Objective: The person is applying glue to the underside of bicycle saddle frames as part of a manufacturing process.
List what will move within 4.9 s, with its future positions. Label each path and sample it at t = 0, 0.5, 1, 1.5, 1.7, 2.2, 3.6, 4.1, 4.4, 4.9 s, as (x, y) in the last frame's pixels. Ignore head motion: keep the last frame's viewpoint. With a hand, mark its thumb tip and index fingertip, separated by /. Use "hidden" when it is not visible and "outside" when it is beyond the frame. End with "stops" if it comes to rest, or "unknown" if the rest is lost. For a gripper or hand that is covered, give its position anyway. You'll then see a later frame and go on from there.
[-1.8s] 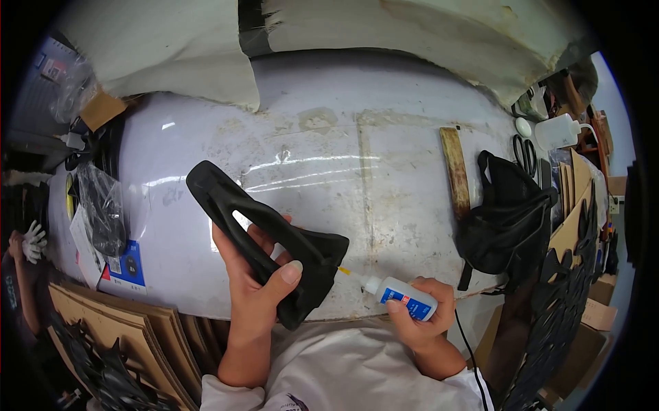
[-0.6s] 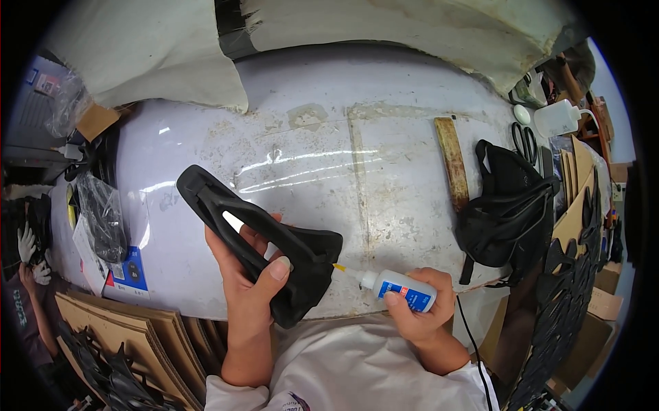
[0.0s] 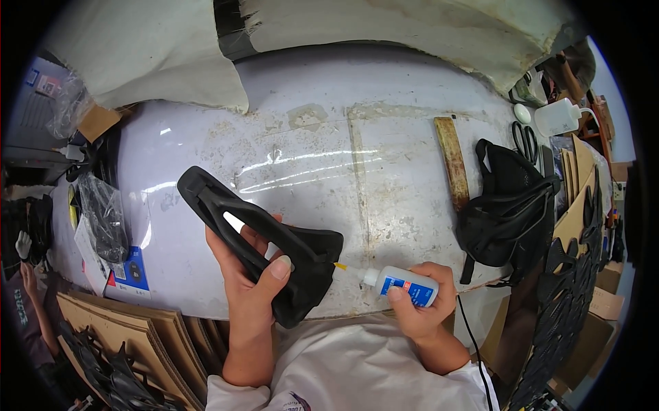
glue bottle with blue label: (406, 287) (410, 281) (414, 283) (420, 282) (416, 281) (415, 282) (410, 294) (446, 268) (441, 266) (433, 258)
black bicycle saddle frame: (263, 244) (268, 244) (272, 246) (269, 245) (268, 246) (269, 246) (270, 247) (271, 230) (153, 159) (135, 126)
left hand: (287, 260)/(223, 207) (290, 258)/(228, 206) (293, 254)/(232, 208) (291, 252)/(228, 206) (297, 258)/(225, 208) (303, 260)/(228, 210) (306, 264)/(226, 211) (250, 239)/(239, 198) (125, 156)/(122, 141) (109, 119)/(106, 114)
right hand: (389, 288)/(416, 271) (400, 281)/(420, 266) (401, 283)/(422, 268) (412, 282)/(429, 268) (404, 281)/(424, 267) (402, 281)/(425, 266) (393, 301)/(422, 280) (454, 264)/(458, 255) (447, 259)/(450, 252) (429, 256)/(436, 248)

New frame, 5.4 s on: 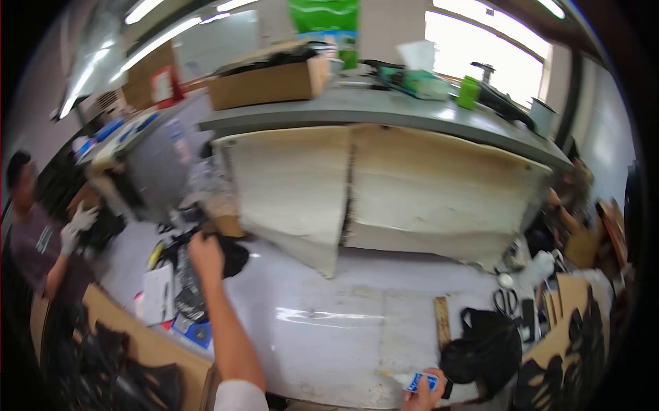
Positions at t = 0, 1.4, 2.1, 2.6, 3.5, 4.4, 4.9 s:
glue bottle with blue label: (420, 382) (427, 390) (424, 384) (426, 383) (410, 389) (395, 392) (374, 394)
black bicycle saddle frame: (221, 250) (404, 327) stops
black bicycle saddle frame: hidden hidden (188, 247) (197, 242) (303, 341) (306, 348) (312, 350)
left hand: (205, 241)/(200, 236) (285, 282)/(290, 277) (194, 253)/(181, 247) (206, 245)/(199, 241) (292, 332)/(269, 300) (314, 354)/(299, 325) (310, 348)/(301, 329)
right hand: (417, 376)/(422, 371) (437, 386)/(432, 383) (435, 381)/(433, 375) (434, 381)/(432, 373) (419, 384)/(413, 383) (395, 390)/(400, 384) (367, 395)/(379, 385)

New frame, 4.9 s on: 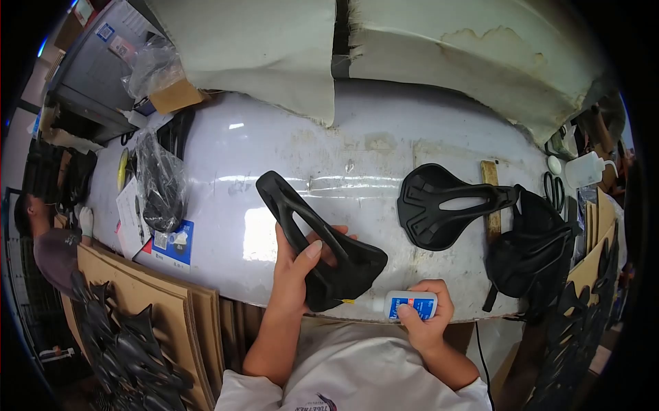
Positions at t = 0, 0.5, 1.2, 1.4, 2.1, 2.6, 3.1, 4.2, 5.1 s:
glue bottle with blue label: (409, 305) (404, 306) (411, 329) (415, 337) (420, 346) (420, 346) (417, 338) (436, 302) (432, 312)
black bicycle saddle frame: (321, 245) (322, 244) (324, 251) (317, 255) (313, 263) (313, 262) (320, 258) (325, 252) (328, 252)
left hand: (318, 244)/(304, 210) (320, 249)/(301, 213) (314, 264)/(332, 227) (313, 282)/(344, 240) (317, 307)/(315, 216) (320, 306)/(315, 217) (334, 301)/(318, 219) (341, 272)/(291, 215) (349, 276)/(294, 216)
right hand: (399, 307)/(415, 292) (393, 310)/(410, 293) (392, 334)/(418, 313) (394, 343)/(423, 320) (398, 354)/(427, 330) (398, 355)/(427, 329) (396, 346)/(424, 321) (427, 301)/(443, 289) (417, 315)/(442, 300)

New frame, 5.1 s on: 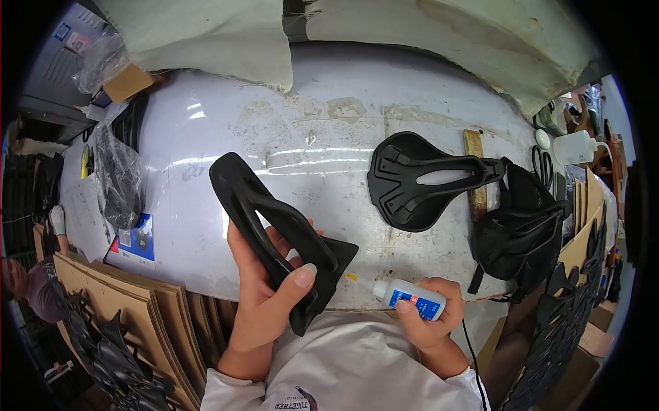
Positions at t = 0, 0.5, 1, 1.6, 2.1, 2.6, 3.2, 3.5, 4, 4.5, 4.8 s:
glue bottle with blue label: (413, 299) (413, 299) (414, 300) (414, 298) (422, 292) (432, 279) (448, 280) (465, 292) (462, 294) (460, 280) (456, 274)
black bicycle saddle frame: (285, 241) (285, 242) (285, 241) (286, 241) (281, 243) (279, 244) (345, 191) (439, 191) (426, 189) (408, 194) (395, 197)
right hand: (396, 303)/(424, 285) (397, 301)/(425, 284) (397, 302)/(424, 286) (397, 301)/(426, 283) (406, 295)/(428, 279) (430, 271)/(432, 262) (454, 271)/(450, 258) (470, 288)/(467, 277) (472, 292)/(465, 281) (473, 276)/(466, 266) (469, 273)/(463, 262)

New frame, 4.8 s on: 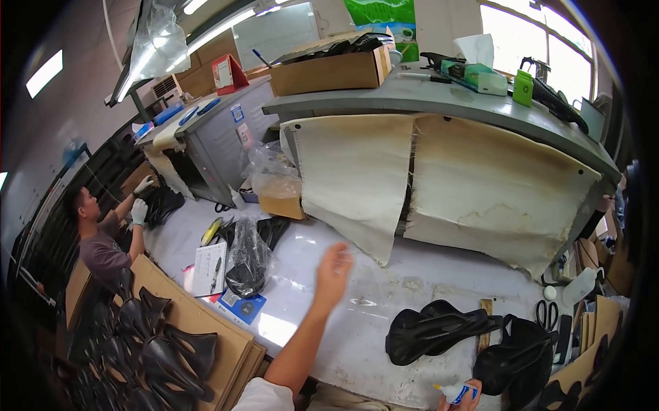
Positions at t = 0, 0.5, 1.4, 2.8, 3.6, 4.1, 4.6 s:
glue bottle with blue label: (459, 393) (460, 395) (434, 395) (389, 394) (389, 393) (416, 395) (415, 395)
black bicycle saddle frame: (272, 231) (272, 230) (332, 327) (342, 342) stops
left hand: (353, 261)/(346, 247) (284, 235)/(271, 236) (324, 330)/(303, 297) (343, 351)/(336, 325) (343, 353)/(336, 328) (335, 350)/(333, 327) (350, 358)/(333, 326)
right hand: (469, 391)/(467, 385) (467, 392)/(467, 383) (442, 391)/(440, 388) (380, 397)/(395, 386) (380, 395)/(397, 384) (412, 395)/(424, 386) unknown

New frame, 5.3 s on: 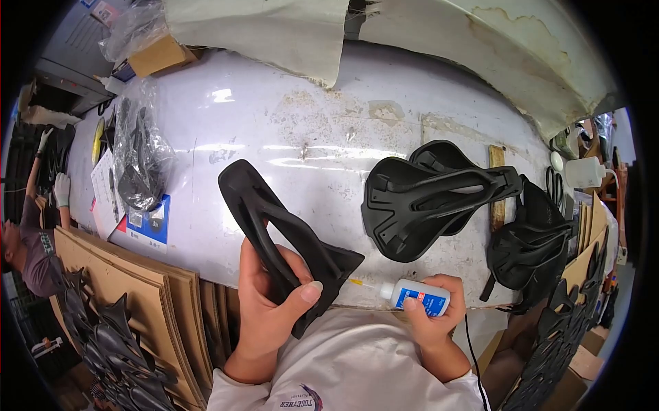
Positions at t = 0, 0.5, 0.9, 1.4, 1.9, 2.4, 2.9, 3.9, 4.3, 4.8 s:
glue bottle with blue label: (418, 298) (416, 304) (417, 304) (418, 304) (435, 299) (464, 293) (469, 296) (460, 277) stops
black bicycle saddle frame: (291, 247) (291, 247) (290, 248) (293, 247) (284, 251) (296, 246) (396, 198) (373, 196) stops
clear plastic bag: (142, 149) (142, 149) (142, 149) (142, 149) (142, 149) (142, 149) (142, 149) (141, 143) (148, 110) hidden
black bicycle saddle frame: (140, 170) (140, 170) (140, 170) (140, 170) (140, 170) (140, 170) (140, 170) (136, 162) (134, 125) (73, 142)
left hand: (317, 285)/(270, 217) (319, 284)/(271, 218) (319, 285)/(271, 217) (320, 286)/(271, 219) (299, 277)/(259, 219) (274, 245)/(280, 220) (392, 183)/(402, 165) (176, 173)/(148, 172) (116, 119)/(123, 130) unknown

